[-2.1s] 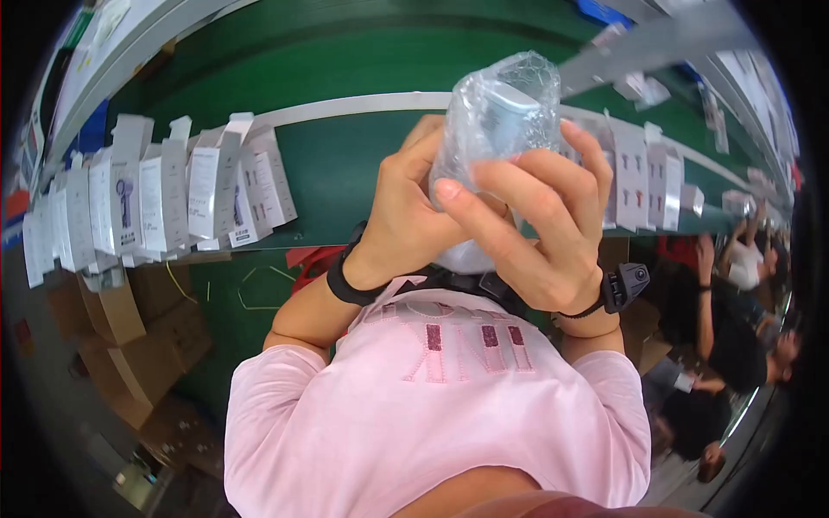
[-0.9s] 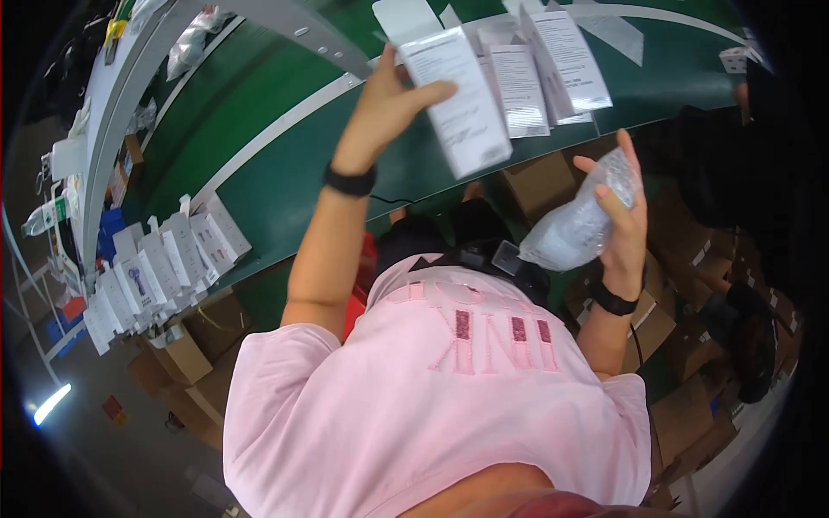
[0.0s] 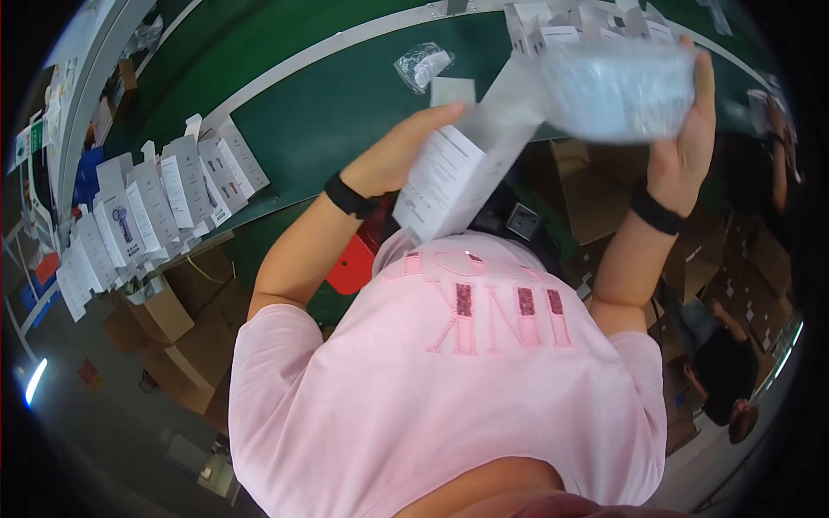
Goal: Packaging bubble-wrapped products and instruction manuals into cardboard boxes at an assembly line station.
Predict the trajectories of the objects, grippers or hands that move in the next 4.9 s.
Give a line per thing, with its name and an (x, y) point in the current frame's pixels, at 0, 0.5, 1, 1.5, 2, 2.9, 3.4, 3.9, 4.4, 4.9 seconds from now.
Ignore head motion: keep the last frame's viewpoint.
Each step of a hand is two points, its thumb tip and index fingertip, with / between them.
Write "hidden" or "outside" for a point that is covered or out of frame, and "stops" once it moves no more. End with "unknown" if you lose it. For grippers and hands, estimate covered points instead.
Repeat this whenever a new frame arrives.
bubble-wrapped blue handheld fan: (614, 91) (481, 158) (315, 141) (361, 116) hidden hidden hidden hidden hidden hidden
white product box: (456, 168) (468, 195) (325, 170) (362, 154) (433, 176) (410, 174) (414, 199) (420, 195) (694, 120) (686, 78)
small bagged white cable: (424, 66) (424, 66) (430, 59) (446, 4) (404, 105) (399, 130) hidden hidden hidden hidden
left hand: (448, 108)/(474, 123) (444, 148)/(470, 114) (279, 171)/(283, 152) (308, 116)/(345, 110) (388, 125)/(429, 94) (386, 180)/(355, 89) (391, 189)/(399, 139) (407, 186)/(414, 125) (404, 33)/(356, 2) outside
right hand: (701, 68)/(677, 39) (519, 113)/(494, 84) (440, 37)/(478, 31) (459, 17)/outside (461, 123)/(447, 93) (501, 107)/(510, 29) (421, 168)/(417, 117) (439, 190)/(411, 157) (725, 152)/(746, 136) (701, 92)/(722, 103)

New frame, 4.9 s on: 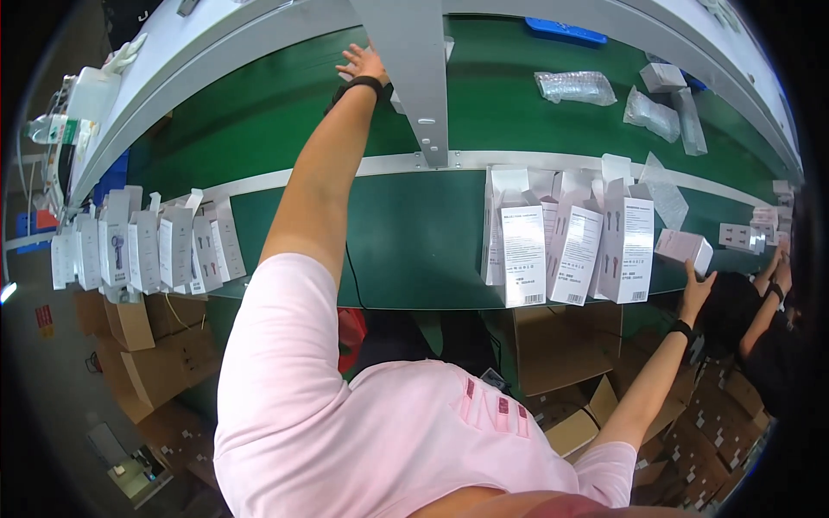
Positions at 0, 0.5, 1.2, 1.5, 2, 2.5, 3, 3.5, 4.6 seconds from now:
white product box: (403, 67) (407, 66) (329, 226) (350, 237) (325, 236) (319, 237) (317, 238) (317, 238) (325, 240)
white product box: (444, 83) (444, 83) (417, 244) (460, 240) (475, 242) stops
bubble-wrapped blue handheld fan: (575, 88) (575, 88) hidden hidden hidden hidden (528, 94) (560, 231) (421, 312)
left hand: (393, 69)/(366, 40) (430, 84)/(384, 47) (348, 280)/(324, 235) (357, 253)/(349, 231) (329, 239)/(324, 227) (341, 263)/(315, 203) (392, 249)/(390, 221) (431, 287)/(446, 173) (335, 189)/(328, 188)
right hand: (696, 264)/(717, 273) (377, 163)/(437, 136) (382, 289)/(424, 261) (464, 268)/(474, 266) (421, 286)/(473, 269) (682, 132)/(671, 105) (503, 89)/(494, 72) (545, 256)/(586, 166) (428, 249)/(417, 231)

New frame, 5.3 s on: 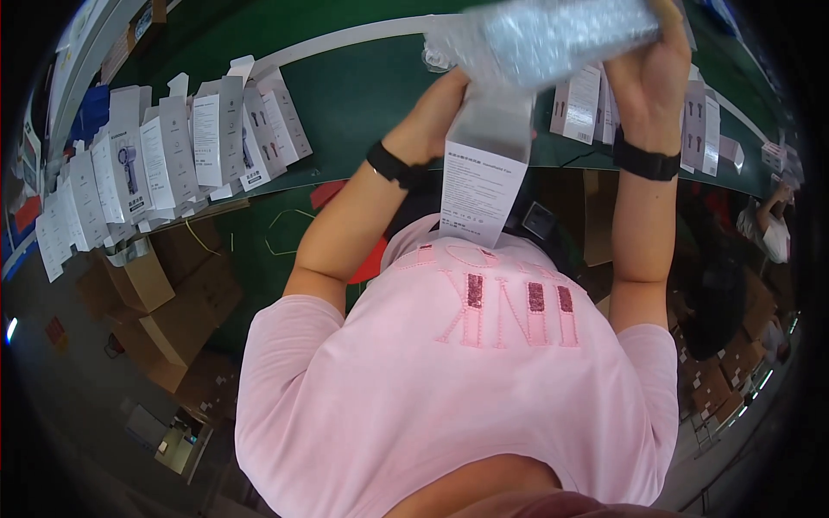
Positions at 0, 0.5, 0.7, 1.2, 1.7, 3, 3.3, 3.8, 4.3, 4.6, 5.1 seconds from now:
white product box: (484, 175) (509, 192) (513, 202) (432, 198) (365, 202) (469, 196) (470, 188) (558, 190) (690, 193) (752, 194) (713, 132)
bubble-wrapped blue handheld fan: (551, 39) (609, 106) (560, 126) (428, 162) (360, 153) hidden hidden hidden hidden hidden hidden
small bagged white cable: (440, 53) (440, 53) (440, 53) (440, 53) (425, 0) hidden hidden hidden hidden hidden hidden
left hand: (472, 52)/(525, 74) (506, 100)/(529, 94) (495, 103)/(525, 94) (381, 145)/(416, 126) (300, 137)/(362, 130) (459, 188)/(488, 132) (468, 170)/(487, 117) (557, 174)/(584, 129) (536, 12)/outside outside outside
right hand: outside (675, 45)/(649, 25) (598, 77)/(563, 53) (453, 58)/(456, 47) outside (517, 154)/(509, 109) (529, 167)/(515, 126) (602, 184)/(597, 151) (682, 223)/(706, 190) (748, 200)/(764, 196) (713, 145)/(720, 142)

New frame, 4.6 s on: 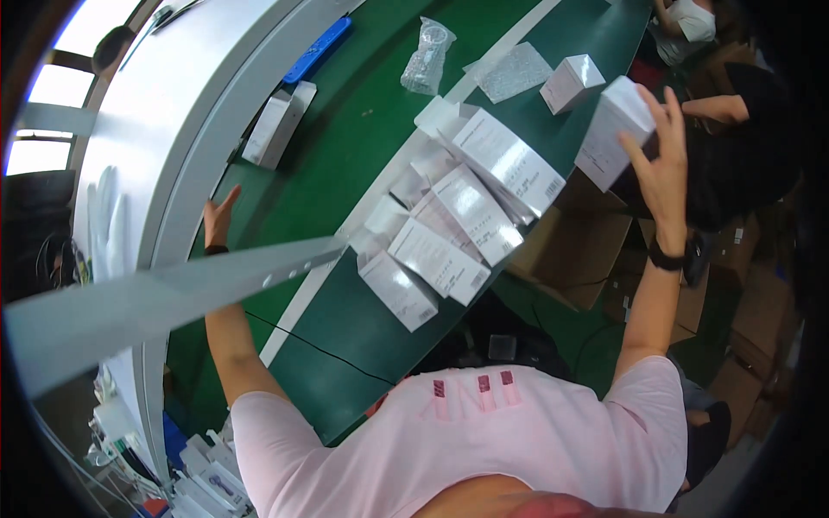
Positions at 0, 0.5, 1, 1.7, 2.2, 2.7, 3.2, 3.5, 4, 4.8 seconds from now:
white product box: (614, 132) (529, 100) (522, 101) hidden hidden hidden hidden hidden hidden hidden
white product box: (275, 128) (270, 133) (224, 237) (277, 461) (318, 382) (313, 383) (353, 362) (330, 369) (330, 369) (360, 353)
bubble-wrapped blue handheld fan: (427, 56) (427, 56) (427, 56) (427, 56) (427, 56) (427, 56) (385, 99) (366, 122) (387, 348) (440, 285)
left hand: (227, 199)/(202, 197) (267, 162)/(239, 146) (243, 272)/(224, 277) (308, 446)/(264, 430) (332, 384)/(305, 380) (313, 385)/(308, 395) (375, 368)/(340, 381) (381, 342)/(298, 320) (396, 447)/(354, 410) (320, 340)/(311, 348)
right hand: (625, 130)/(633, 91) (548, 105)/(550, 88) (584, 99)/(587, 77) (311, 430)/(289, 422) (406, 350)/(396, 305) (390, 119)/(400, 103) (358, 113)/(387, 73) (358, 127)/(357, 137) (384, 484)/(352, 496) (348, 287)/(347, 271)

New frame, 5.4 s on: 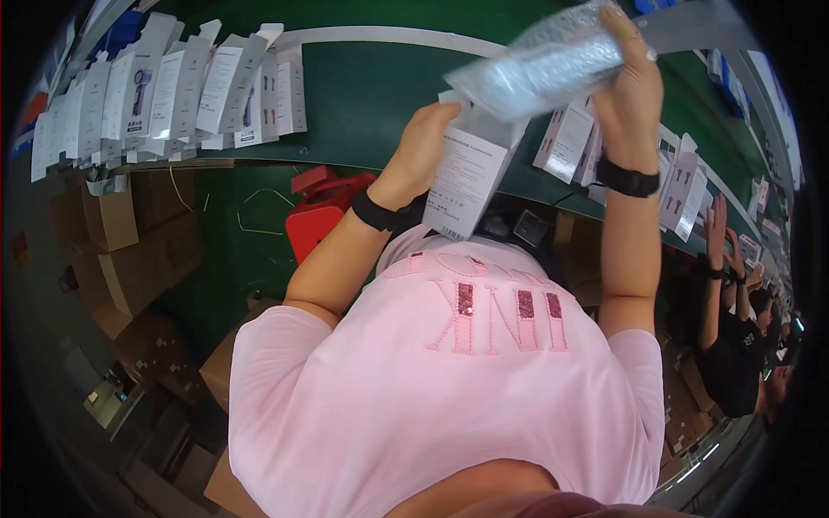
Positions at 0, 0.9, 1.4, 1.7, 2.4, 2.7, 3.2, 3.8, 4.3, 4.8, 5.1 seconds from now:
white product box: (469, 175) (383, 175) (421, 160) (455, 202) (462, 204) (515, 221) (590, 232) (694, 218) (718, 213) hidden hidden
bubble-wrapped blue handheld fan: (547, 67) (389, 126) (395, 91) hidden hidden hidden hidden hidden hidden hidden hidden
small bagged white cable: (509, 79) (513, 79) (523, 26) (498, 127) hidden hidden hidden hidden hidden hidden hidden
bubble-wrapped blue handheld fan: hidden hidden hidden (324, 32) (324, 32) (324, 32) (324, 32) (322, 26) (340, 25) (430, 99) (410, 135)
left hand: (457, 103)/(482, 111) (359, 125)/(374, 120) (366, 66)/(417, 76) (437, 93)/(490, 122) (465, 189)/(486, 142) (540, 207)/(552, 144) (631, 230)/(643, 198) (334, 60)/(318, 36) (354, 42)/(332, 38) (400, 169)/(443, 128) (371, 173)/(462, 170)
right hand: (612, 12)/(604, 5) (505, 66)/(508, 57) (520, 13)/(519, 2) (485, 118)/(496, 105) (518, 171)/(528, 111) (585, 199)/(576, 170) (634, 245)/(656, 216) (701, 219)/(712, 227) (763, 258)/(766, 251) (503, 142)/(514, 104) (494, 165)/(498, 123)

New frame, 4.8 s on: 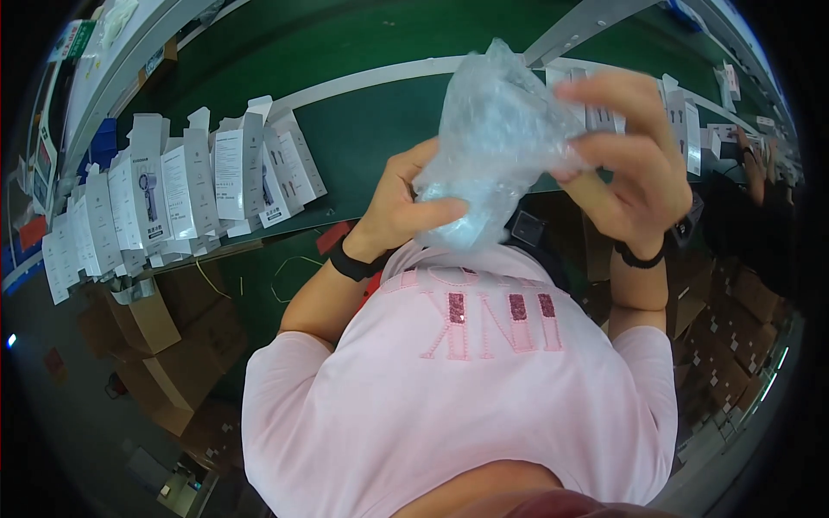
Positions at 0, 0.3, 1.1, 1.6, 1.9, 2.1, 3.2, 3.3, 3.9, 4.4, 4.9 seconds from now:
white product box: (568, 117) (568, 117) (554, 126) (509, 137) (496, 158) (507, 193) (540, 209) (539, 190) (442, 190) (533, 224) (533, 232)
bubble-wrapped blue handheld fan: (490, 149) (487, 188) (650, 201) (622, 205) (613, 196) (622, 169) (595, 172) (561, 162) (442, 132) hidden hidden
small bagged white cable: hidden hidden hidden hidden hidden (539, 153) hidden hidden (513, 128) (563, 173) hidden
left hand: (456, 211)/(477, 160) (437, 224)/(507, 194) (564, 124)/(530, 100) (493, 119)/(522, 134) (481, 141)/(516, 155) (480, 142)/(505, 158) (536, 129)/(541, 133) (521, 129)/(527, 125) (382, 113)/(433, 121) (520, 111)/(559, 140) (539, 212)/(532, 143)
right hand: (552, 166)/(561, 137) (549, 187)/(552, 155) (638, 185)/(637, 172) (632, 164)/(621, 149) (634, 150)/(627, 147) (658, 133)/(653, 127) (589, 173)/(581, 138) (571, 160)/(561, 134) (528, 128)/(529, 124) (576, 143)/(571, 133) (584, 187)/(559, 173)

